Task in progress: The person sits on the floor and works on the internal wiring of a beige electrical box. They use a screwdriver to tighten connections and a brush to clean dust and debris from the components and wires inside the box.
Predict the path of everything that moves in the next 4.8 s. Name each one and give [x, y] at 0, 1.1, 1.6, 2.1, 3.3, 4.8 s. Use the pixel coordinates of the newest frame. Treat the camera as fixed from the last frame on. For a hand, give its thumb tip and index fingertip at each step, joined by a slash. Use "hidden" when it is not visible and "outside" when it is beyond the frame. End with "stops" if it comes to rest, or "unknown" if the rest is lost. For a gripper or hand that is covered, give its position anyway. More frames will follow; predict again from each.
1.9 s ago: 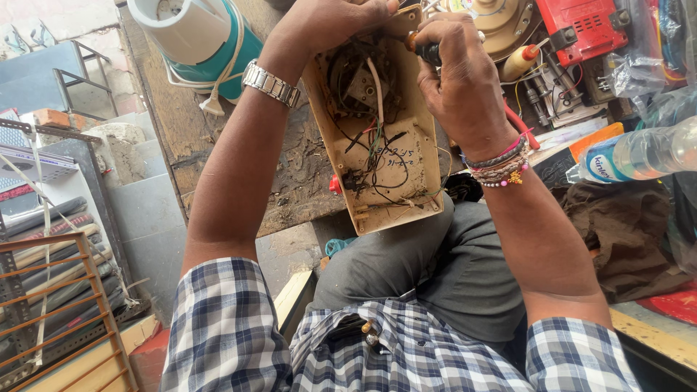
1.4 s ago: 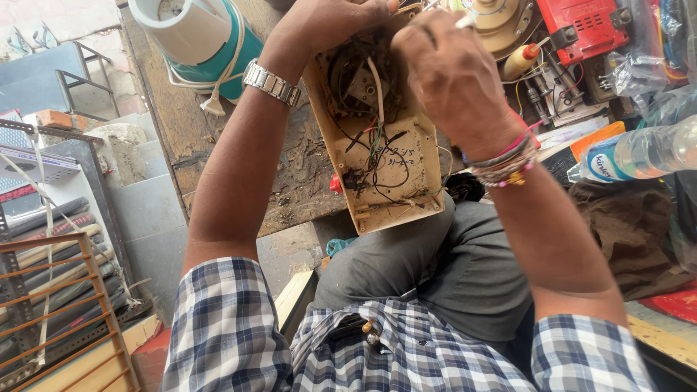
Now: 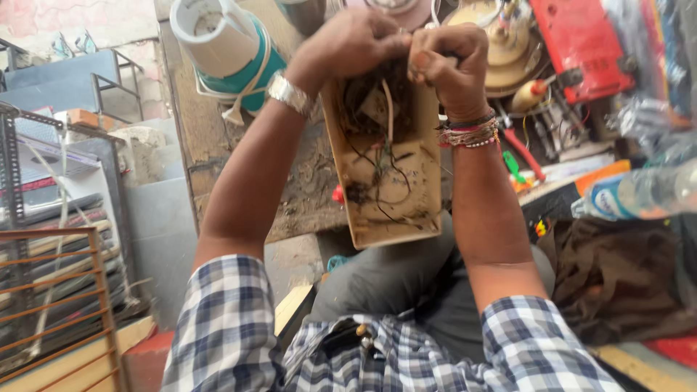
long screwdriver with orange and black handle: [420, 72] hidden [442, 81] [435, 76] [426, 56] hidden
right hand: [422, 47]/[427, 72] [410, 70]/[430, 41] [435, 89]/[451, 74] [430, 86]/[444, 68] [403, 71]/[429, 34] [416, 67]/[422, 53]

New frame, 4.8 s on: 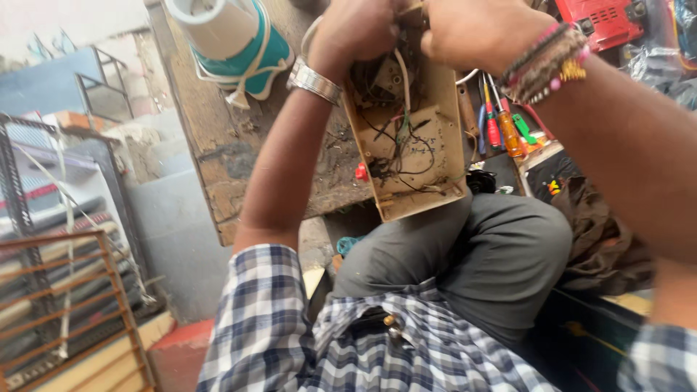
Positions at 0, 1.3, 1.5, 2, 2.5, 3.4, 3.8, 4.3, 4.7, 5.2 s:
long screwdriver with orange and black handle: hidden hidden hidden [512, 105] [517, 122] [454, 38] [446, 40] [446, 40] [452, 22] hidden
left hand: [390, 24]/[393, 12] [382, 35]/[401, 24] [383, 38]/[401, 24] [417, 40]/[426, 33] [343, 56]/[343, 48] [398, 26]/[388, 30] [398, 29]/[390, 26] [399, 29]/[392, 28] [400, 28]/[392, 27] [395, 32]/[393, 22]
right hand: [432, 41]/[437, 27] [424, 51]/[427, 42] [426, 57]/[425, 41] [532, 117]/[526, 99] [546, 134]/[537, 118] [435, 45]/[467, 19] [431, 47]/[455, 24] [430, 44]/[453, 24] [423, 60]/[449, 29] [410, 61]/[423, 46]

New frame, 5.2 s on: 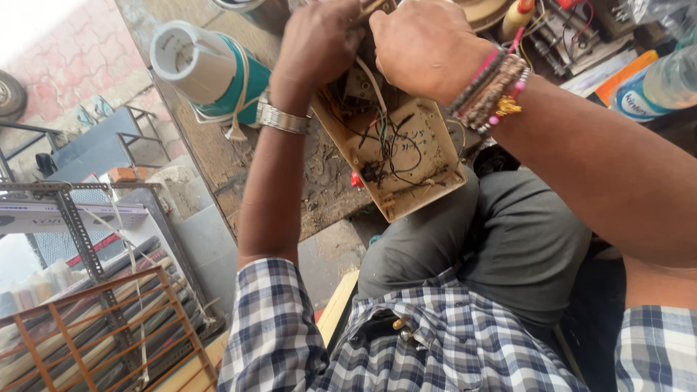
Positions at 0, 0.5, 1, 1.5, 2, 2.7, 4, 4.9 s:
beige electrical box with motor and wiring: [387, 118] [387, 121] [390, 118] [388, 119] [399, 115] [404, 115] [346, 168] [327, 125]
long screwdriver with orange and black handle: hidden hidden hidden hidden hidden hidden [412, 77] [410, 125]
left hand: [360, 27]/[355, 17] [343, 25]/[349, 21] [358, 22]/[357, 16] [351, 25]/[368, 8] [356, 31]/[365, 22] [351, 23]/[352, 18] [440, 102]/[420, 51] [415, 154]/[419, 127]
right hand: [378, 55]/[389, 35] [398, 48]/[407, 36] [381, 42]/[387, 43] [384, 36]/[388, 28] [401, 44]/[408, 42] [375, 41]/[407, 33] [400, 61]/[410, 56] [432, 110]/[430, 67]

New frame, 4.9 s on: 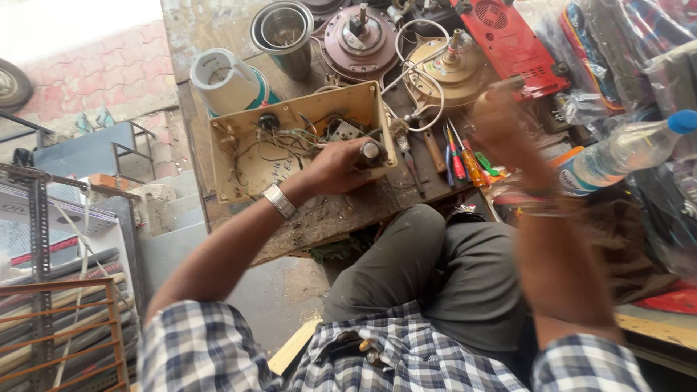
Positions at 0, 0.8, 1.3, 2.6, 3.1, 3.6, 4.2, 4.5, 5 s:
long screwdriver with orange and black handle: [370, 152] [369, 144] [370, 150] [375, 142] [382, 145] [394, 147] [382, 144] stops
left hand: [371, 178]/[377, 155] [365, 168]/[375, 147] [375, 169]/[378, 151] [375, 169]/[375, 158] [372, 171]/[368, 160] [381, 170]/[371, 172] [386, 162]/[388, 155] [385, 159]/[382, 155] [380, 161]/[376, 158]
right hand: [382, 133]/[386, 104] [439, 100]/[443, 66] outside [359, 135]/[360, 127] [365, 143]/[367, 143] [407, 119]/[402, 127] [382, 121]/[382, 134] [378, 125]/[380, 136] [376, 125]/[378, 135]

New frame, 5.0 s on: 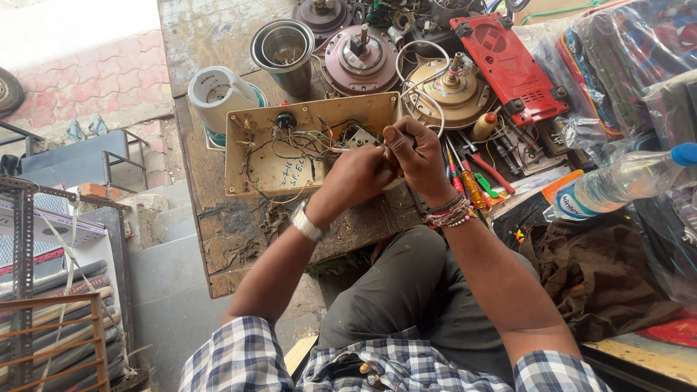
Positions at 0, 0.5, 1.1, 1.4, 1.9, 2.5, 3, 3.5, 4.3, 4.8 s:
beige electrical box with motor and wiring: [314, 146] [309, 154] [329, 182] [351, 169] [338, 160] [335, 158] [335, 159] [332, 158] [328, 160] [327, 158]
long screwdriver with orange and black handle: [391, 150] [395, 150] [439, 175] [457, 192] [455, 199] [445, 204] [444, 204] [441, 195] [409, 157] [407, 153]
left hand: [392, 171]/[388, 168] [394, 185]/[375, 188] [394, 221]/[392, 222] [408, 231]/[401, 233] [397, 223]/[392, 221] [397, 224]/[390, 222] [396, 222]/[390, 221] [397, 220]/[391, 218] [416, 183]/[406, 177] [415, 178]/[410, 169]
right hand: [390, 135]/[391, 145] [397, 129]/[395, 139] [462, 161]/[456, 170] [498, 192]/[486, 201] [486, 202]/[475, 209] [452, 202]/[444, 210] [449, 199]/[441, 208] [443, 192]/[439, 195] [409, 134]/[403, 143] [407, 130]/[408, 144]

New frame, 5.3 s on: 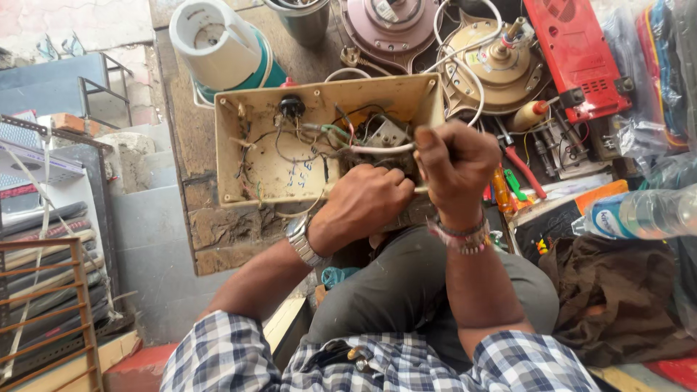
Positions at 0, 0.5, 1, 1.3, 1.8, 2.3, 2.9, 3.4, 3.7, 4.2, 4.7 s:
beige electrical box with motor and wiring: [327, 142] [337, 124] [334, 136] [331, 135] [331, 134] [332, 134] [333, 132] [332, 133] [329, 132] [328, 124] [344, 118]
long screwdriver with orange and black handle: [420, 158] [422, 167] [436, 190] [436, 181] [434, 177] [438, 169] [434, 163] [428, 172] [423, 171] [415, 160] [423, 174]
left hand: [401, 197]/[395, 194] [403, 189]/[394, 191] [410, 193]/[399, 192] [408, 193]/[398, 192] [407, 194]/[395, 192] [411, 194]/[395, 191] [407, 190]/[397, 189] [411, 194]/[398, 188] [407, 190]/[395, 189] [401, 182]/[396, 181] [407, 183]/[401, 181]
right hand: [424, 132]/[426, 158] [420, 160]/[428, 177] [414, 171]/[425, 182] [421, 151]/[431, 170] [439, 142]/[440, 157] [413, 165]/[428, 172] [416, 133]/[425, 147] [427, 148]/[425, 157] [437, 140]/[432, 156] [419, 142]/[420, 154] [435, 172]/[429, 170]

